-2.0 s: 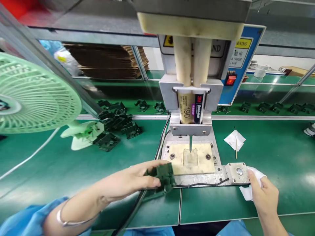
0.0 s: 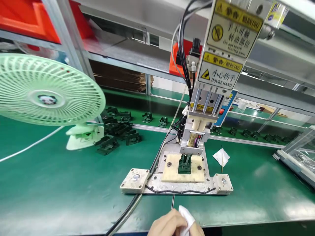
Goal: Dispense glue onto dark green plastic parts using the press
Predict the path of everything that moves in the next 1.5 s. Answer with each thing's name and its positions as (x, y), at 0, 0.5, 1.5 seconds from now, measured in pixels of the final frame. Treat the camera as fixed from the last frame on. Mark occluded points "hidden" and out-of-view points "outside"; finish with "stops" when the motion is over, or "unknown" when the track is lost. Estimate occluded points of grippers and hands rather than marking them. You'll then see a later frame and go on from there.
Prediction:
white wiping cloth: (209, 211) (185, 230) (198, 225)

